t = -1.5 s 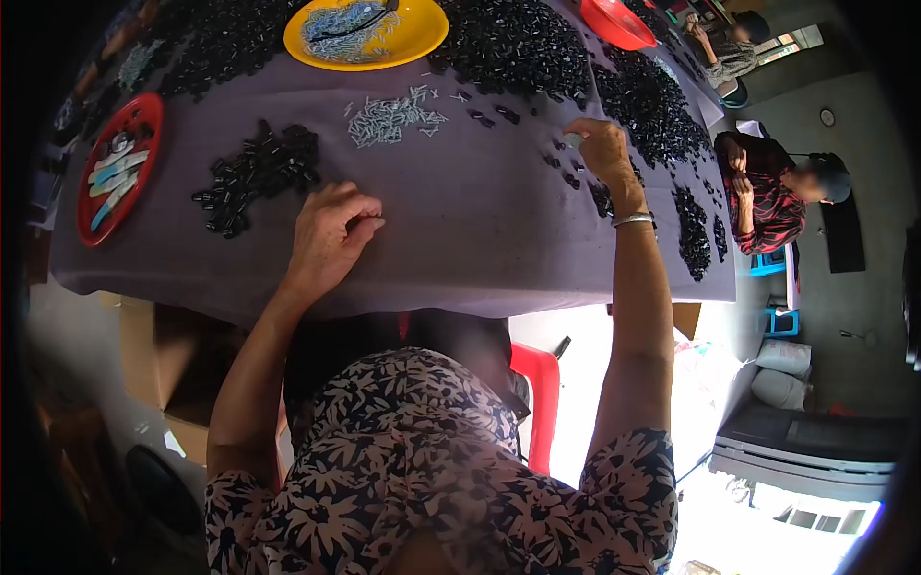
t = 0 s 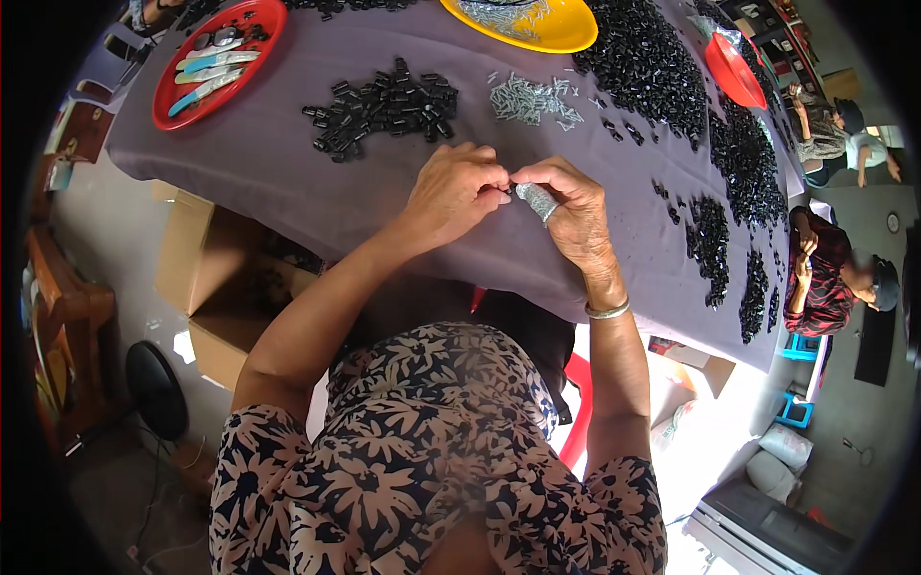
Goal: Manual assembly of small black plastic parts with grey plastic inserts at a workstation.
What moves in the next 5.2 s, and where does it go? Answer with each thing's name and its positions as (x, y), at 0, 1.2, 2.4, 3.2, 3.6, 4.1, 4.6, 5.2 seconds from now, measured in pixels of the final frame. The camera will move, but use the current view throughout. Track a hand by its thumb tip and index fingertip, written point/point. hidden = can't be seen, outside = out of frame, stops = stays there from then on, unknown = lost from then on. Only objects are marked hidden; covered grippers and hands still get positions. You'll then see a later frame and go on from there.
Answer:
small black plastic part: (511, 187) (513, 191) hidden hidden hidden (486, 176) hidden hidden
left hand: (502, 200)/(500, 192) (506, 198)/(498, 191) (500, 209)/(495, 208) (503, 213)/(500, 208) (506, 211)/(504, 207) (482, 183)/(485, 173) (483, 185)/(488, 164) (485, 204)/(487, 191)
right hand: (524, 193)/(516, 178) (523, 191)/(514, 182) (528, 207)/(528, 206) (518, 212)/(527, 212) (515, 214)/(532, 209) (558, 206)/(560, 197) (591, 124)/(597, 110) (592, 231)/(592, 199)

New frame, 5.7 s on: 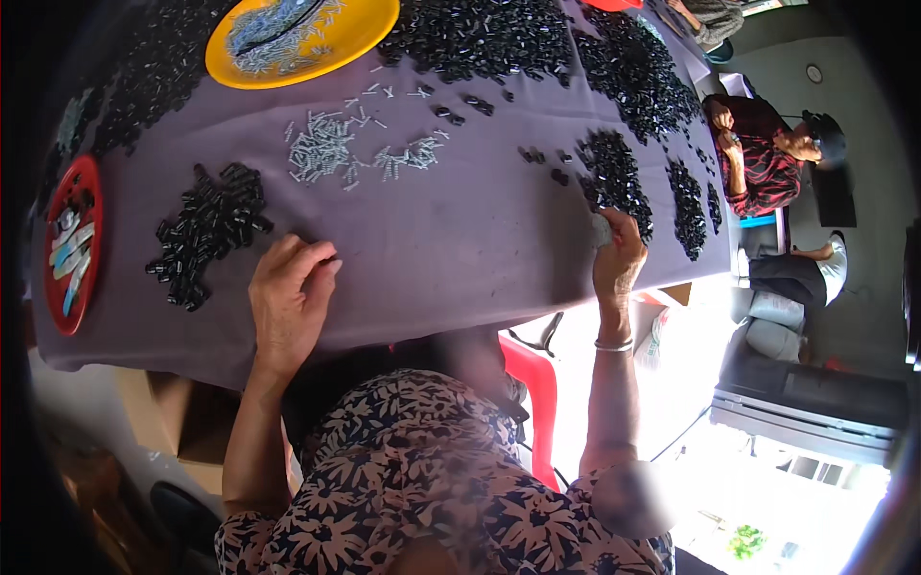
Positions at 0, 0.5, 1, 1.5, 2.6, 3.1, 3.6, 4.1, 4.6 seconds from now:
small black plastic part: hidden hidden hidden hidden (398, 209) (398, 209) (382, 223) (369, 235) (356, 247)
left hand: (332, 266)/(328, 253) (303, 258)/(302, 298) (316, 243)/(307, 291) (336, 241)/(300, 280) (343, 253)/(336, 244) (344, 250)/(337, 242) (349, 252)/(340, 236) (352, 262)/(346, 236) (351, 259)/(349, 245)
right hand: (602, 220)/(605, 210) (668, 145)/(649, 159) (612, 129)/(605, 125) (546, 157)/(522, 141) (465, 133)/(461, 118) (455, 106)/(449, 92) (405, 209)/(406, 197) (374, 256)/(349, 247) (382, 202)/(368, 189)

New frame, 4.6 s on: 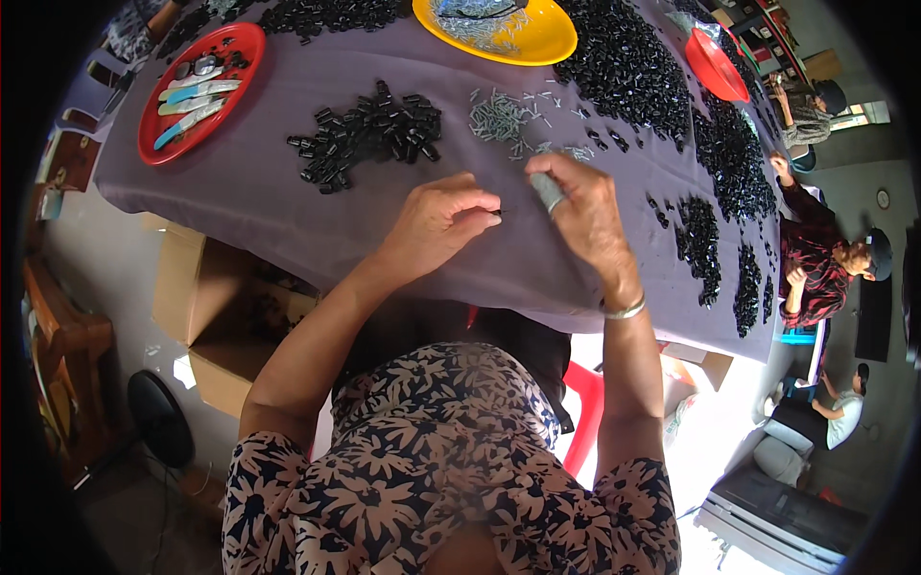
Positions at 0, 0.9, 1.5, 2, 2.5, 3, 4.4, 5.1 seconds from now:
small grey plastic insert: hidden hidden hidden (509, 202) hidden hidden (491, 225) (491, 225)
left hand: (491, 220)/(494, 207) (490, 233)/(508, 218) (497, 212)/(507, 197) (493, 207)/(503, 155) (492, 206)/(504, 148) (487, 207)/(502, 151) (490, 202)/(499, 155) (470, 202)/(487, 170)
right hand: (535, 184)/(531, 167) (542, 154)/(542, 146) (542, 175)/(535, 164) (520, 202)/(512, 190) (527, 210)/(507, 193) (508, 208)/(508, 191) (511, 197)/(508, 187) (492, 203)/(491, 193)

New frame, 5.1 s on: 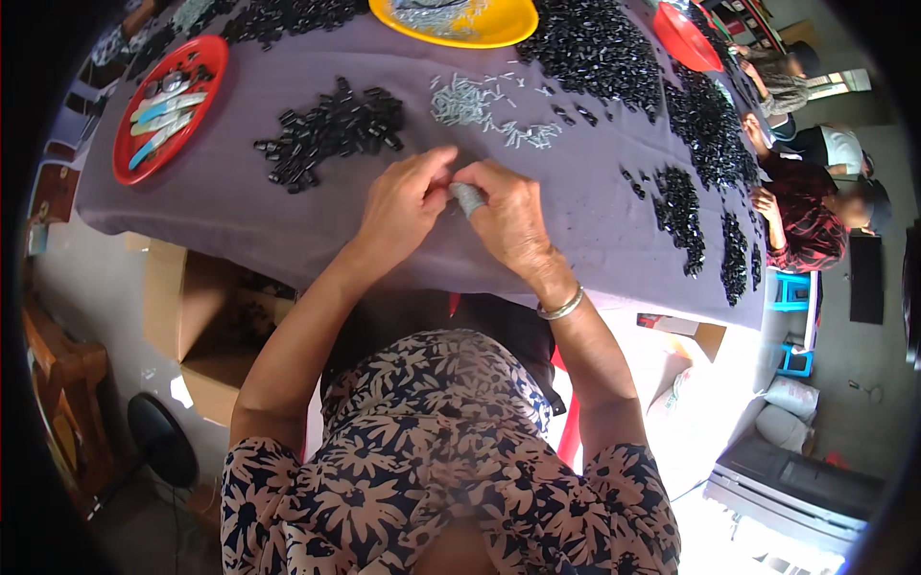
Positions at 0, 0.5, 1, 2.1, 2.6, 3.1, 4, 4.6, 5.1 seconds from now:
left hand: (439, 188)/(452, 155) (437, 187)/(447, 156) (448, 190)/(464, 161) (459, 187)/(468, 139) (458, 188)/(466, 138) (467, 196)/(463, 148) (447, 205)/(459, 157) (372, 151)/(376, 132) (382, 154)/(387, 142)
right hand: (461, 187)/(458, 178) (467, 179)/(466, 168) (573, 127)/(575, 116) (509, 179)/(466, 166) (489, 182)/(463, 171) (462, 186)/(464, 179) (461, 213)/(476, 204) (620, 127)/(617, 119) (594, 116)/(579, 107)

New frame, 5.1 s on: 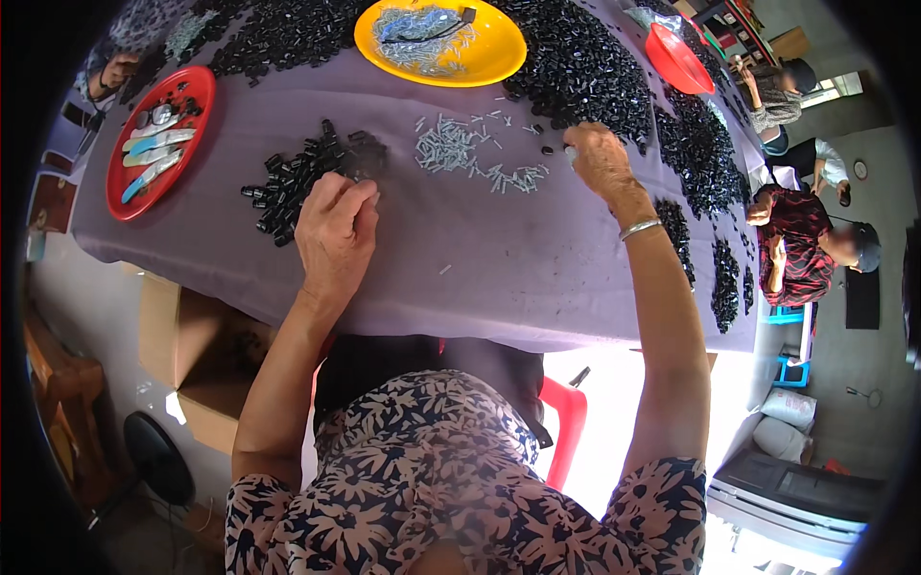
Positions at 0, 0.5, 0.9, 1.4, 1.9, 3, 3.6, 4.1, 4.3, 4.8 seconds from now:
small black plastic part: hidden hidden (458, 185) (422, 215) hidden (436, 223) (437, 222) (433, 223) (435, 222) hidden
left hand: (368, 201)/(372, 190) (382, 201)/(382, 192) (407, 216)/(401, 189) (414, 229)/(414, 210) (427, 226)/(430, 211) (435, 233)/(428, 223) (435, 229)/(431, 219) (433, 231)/(429, 219) (432, 229)/(431, 215) (449, 236)/(454, 216)
right hand: (582, 149)/(567, 140) (567, 148)/(564, 138) (475, 190)/(466, 176) (434, 230)/(430, 212) (521, 141)/(518, 131) (462, 221)/(441, 207) (464, 220)/(458, 211) (473, 239)/(467, 228) (468, 230)/(463, 219) (467, 225)/(451, 231)

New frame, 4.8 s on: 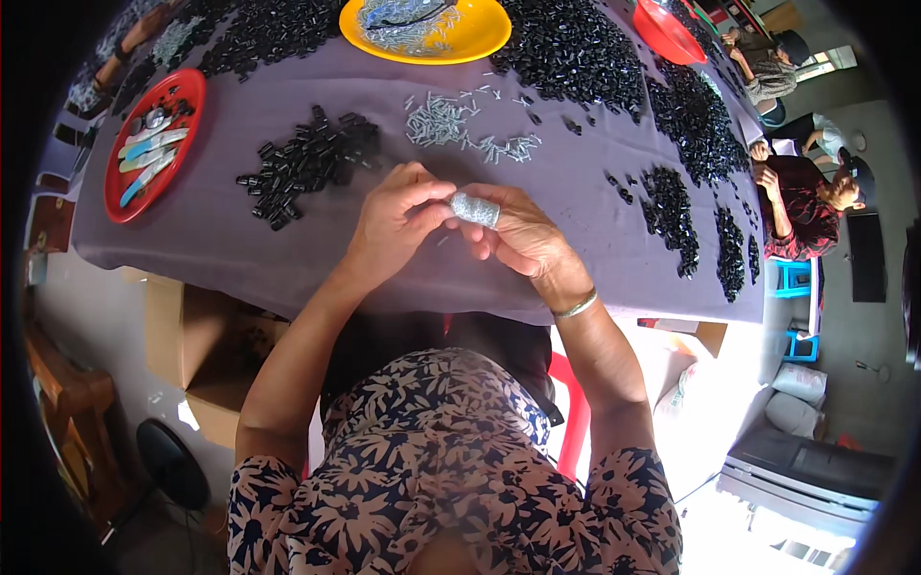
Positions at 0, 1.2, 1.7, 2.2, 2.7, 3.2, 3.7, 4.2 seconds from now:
small black plastic part: hidden hidden hidden hidden (430, 180) (418, 183) (443, 209) (441, 206)
left hand: (443, 209)/(447, 189) (430, 203)/(434, 182) (433, 199)/(438, 179) (434, 201)/(433, 176) (428, 193)/(429, 177) (412, 195)/(414, 179) (441, 217)/(441, 207) (441, 216)/(437, 208)
right hand: (459, 195)/(445, 204) (577, 173)/(575, 162) (600, 121)/(594, 118) (519, 145)/(522, 137) (439, 176)/(438, 166) (443, 205)/(438, 195) (455, 203)/(458, 196) (450, 205)/(449, 195)

